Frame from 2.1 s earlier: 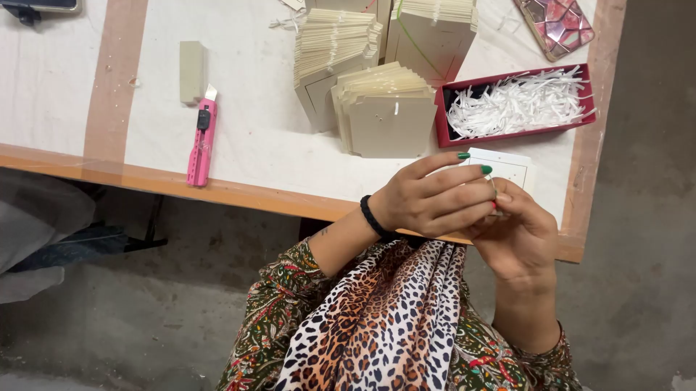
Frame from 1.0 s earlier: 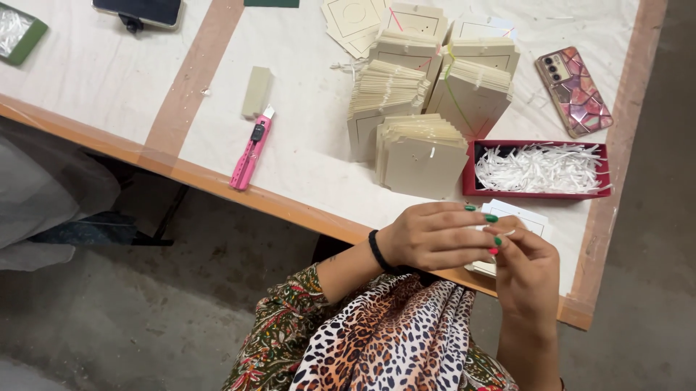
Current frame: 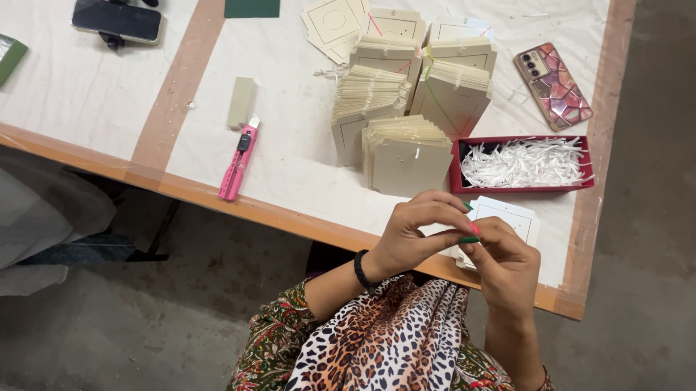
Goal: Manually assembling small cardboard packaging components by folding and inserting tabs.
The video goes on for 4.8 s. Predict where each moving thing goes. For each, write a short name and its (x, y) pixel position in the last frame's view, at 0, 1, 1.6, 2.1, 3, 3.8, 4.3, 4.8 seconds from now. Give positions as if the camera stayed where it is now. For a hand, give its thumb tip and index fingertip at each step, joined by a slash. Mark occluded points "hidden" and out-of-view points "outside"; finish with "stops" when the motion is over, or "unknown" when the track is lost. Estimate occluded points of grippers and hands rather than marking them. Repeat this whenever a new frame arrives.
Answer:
cream cardboard card: (503, 226) (503, 226) (503, 226) (503, 226) (503, 236) (514, 238) (507, 243) (501, 215)
short white ribbon strip: (477, 235) (481, 228) (485, 229) (482, 231) (523, 207) (550, 228) (564, 218) (502, 223)
left hand: (466, 239)/(469, 227) (467, 227)/(473, 205) (474, 230)/(477, 221) (478, 229)/(475, 223) (485, 218)/(487, 206) (523, 214)/(523, 208) (504, 220)/(512, 193) (474, 223)/(488, 202)
right hand: (466, 244)/(464, 233) (478, 239)/(480, 230) (477, 238)/(476, 231) (476, 238)/(478, 235) (526, 210)/(526, 207) (551, 229)/(554, 230) (569, 220)/(565, 225) (500, 224)/(507, 224)

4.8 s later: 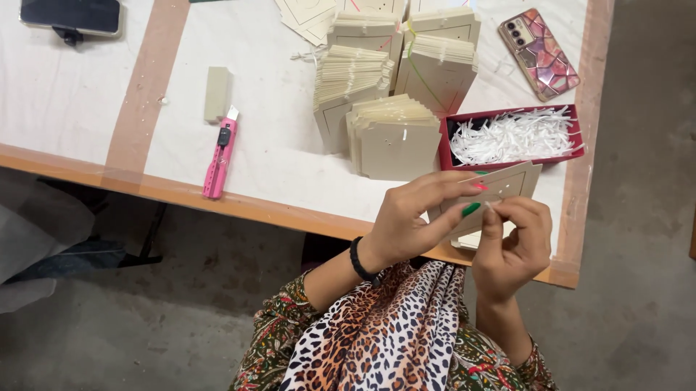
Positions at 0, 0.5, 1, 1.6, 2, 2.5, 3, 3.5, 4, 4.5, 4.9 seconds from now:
cream cardboard card: (489, 195) (494, 195) (492, 201) (503, 199) (495, 191) (473, 152) (458, 169) (471, 188) (471, 195) (450, 177) (449, 175)
short white ribbon strip: (490, 204) (485, 212) (502, 206) (501, 203) (498, 210) (485, 206) (478, 210) (467, 208) (476, 209) (473, 214) (468, 215)
left hand: (462, 206)/(475, 184) (469, 213)/(473, 200) (463, 205)/(476, 177) (465, 218)/(477, 201) (461, 223)/(481, 211) (460, 238)/(475, 217) (467, 210)/(461, 195) (456, 204)/(449, 195) (465, 212)/(465, 205) (461, 215)/(453, 207) (459, 214)/(452, 206)
right hand: (489, 205)/(496, 204) (473, 220)/(482, 205) (502, 210)/(502, 208) (507, 207)/(502, 215) (504, 207)/(501, 215) (495, 210)/(489, 209) (477, 216)/(476, 218) (471, 215)/(469, 207) (485, 216)/(479, 212) (467, 222)/(476, 214) (468, 223)/(479, 214)

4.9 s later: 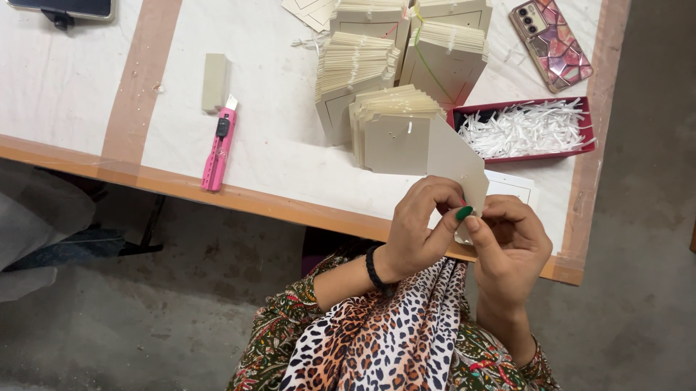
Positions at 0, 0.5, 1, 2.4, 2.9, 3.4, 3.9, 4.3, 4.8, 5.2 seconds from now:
cream cardboard card: (457, 172) (407, 157) (411, 146) stops
short white ribbon strip: (475, 214) (431, 154) (413, 129) stops
short white ribbon strip: hidden hidden hidden (470, 199) (478, 207) (449, 222) (465, 228) (464, 226) (472, 221) (466, 220)
left hand: (465, 209)/(457, 201) (422, 199)/(420, 192) (415, 186)/(415, 170) (469, 222)/(469, 210) (463, 218)/(472, 206) (453, 228)/(457, 229) (460, 243)/(476, 258) (464, 244)/(467, 233) (460, 229)/(465, 216) (457, 226)/(459, 220)
right hand: (473, 218)/(485, 209) (431, 152)/(438, 149) (491, 121)/(498, 117) (470, 211)/(469, 205) (469, 209)/(481, 197) (480, 218)/(460, 217) (475, 228)/(466, 227) (470, 226)/(468, 225) (473, 225)/(471, 217) (462, 228)/(460, 220)

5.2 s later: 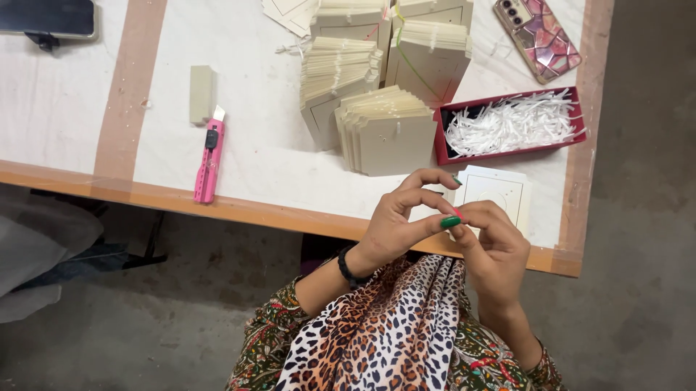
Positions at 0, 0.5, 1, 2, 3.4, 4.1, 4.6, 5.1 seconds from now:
cream cardboard card: (492, 199) (492, 199) (494, 206) (504, 201) (483, 177) (459, 160) (473, 183) (477, 191)
short white ribbon strip: (458, 217) (505, 174) (521, 175) (487, 211) (499, 214) (480, 215) (471, 217) (478, 220)
left hand: (448, 223)/(450, 218) (443, 193)/(433, 159) (479, 208)/(491, 178) (475, 217)/(478, 202) (457, 226)/(483, 217) (465, 212)/(462, 199) (456, 213)/(452, 202) (467, 226)/(469, 207)
right hand: (454, 225)/(452, 217) (511, 178)/(513, 180) (525, 177)/(526, 171) (485, 210)/(491, 209) (508, 214)/(507, 201) (481, 216)/(489, 214) (476, 224)/(476, 211) (493, 219)/(489, 212)

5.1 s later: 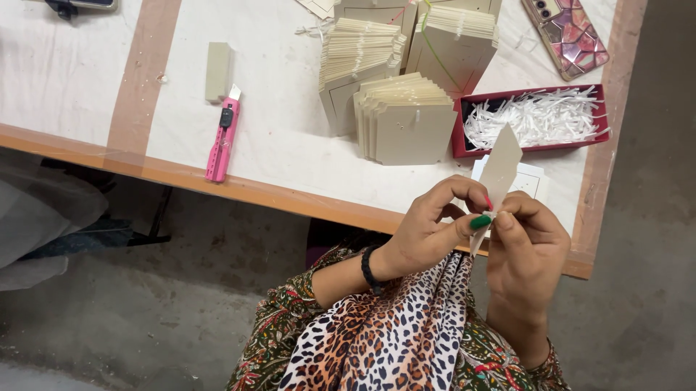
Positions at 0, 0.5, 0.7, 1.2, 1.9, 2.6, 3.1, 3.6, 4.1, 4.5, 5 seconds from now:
cream cardboard card: (496, 185) (491, 190) (489, 188) (475, 200) (459, 198) (460, 195) (441, 177) (440, 178) (419, 163) (418, 131) (411, 132)
short white ribbon strip: (490, 215) (497, 217) (498, 217) (472, 219) (453, 205) (465, 205) (466, 213) (464, 214) (439, 160) (421, 114) (413, 115)
left hand: (479, 221)/(482, 201) (484, 220)/(482, 207) (478, 214)/(475, 207) (462, 209)/(464, 211) (443, 196)/(458, 199) (456, 205)/(461, 205) (454, 210)/(448, 207) (452, 212)/(446, 208) (435, 192)/(428, 185) (422, 180)/(425, 155) (406, 170)/(407, 152)
right hand: (506, 216)/(502, 208) (507, 219)/(492, 219) (501, 220)/(492, 218) (484, 222)/(480, 218) (462, 208)/(462, 208) (484, 198)/(467, 197) (464, 220)/(472, 208) (468, 217)/(473, 210) (444, 157)/(447, 151) (445, 109)/(457, 87) (501, 109)/(505, 108)

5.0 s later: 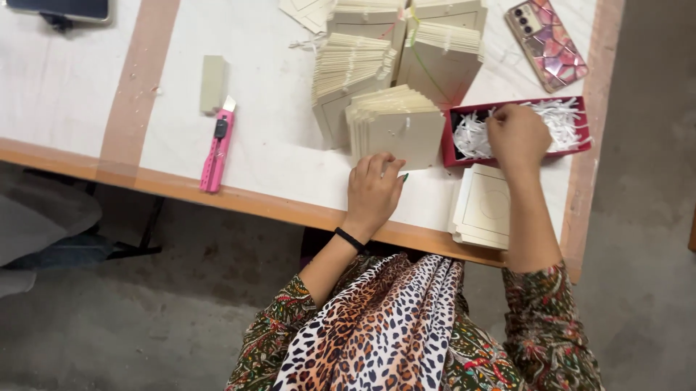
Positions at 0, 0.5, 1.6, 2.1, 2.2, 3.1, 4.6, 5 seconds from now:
cream cardboard card: (487, 206) (487, 206) (487, 206) (487, 206) (487, 206) (493, 214) (466, 200) (470, 207)
short white ribbon strip: hidden (485, 201) (486, 216) (475, 218) (473, 216) (522, 193) (477, 199) (497, 199)
left hand: (400, 180)/(402, 162) (460, 213)/(478, 212) (475, 216)/(477, 209) (466, 222)/(468, 216) (466, 219)/(464, 213) (497, 211)/(508, 168) (462, 202)/(461, 193) (445, 202)/(449, 179)
right hand: (491, 121)/(495, 120) (492, 196)/(487, 195) (478, 223)/(483, 219) (469, 228)/(468, 223) (469, 224)/(469, 220) (522, 194)/(526, 191) (487, 197)/(483, 197) (506, 201)/(502, 207)

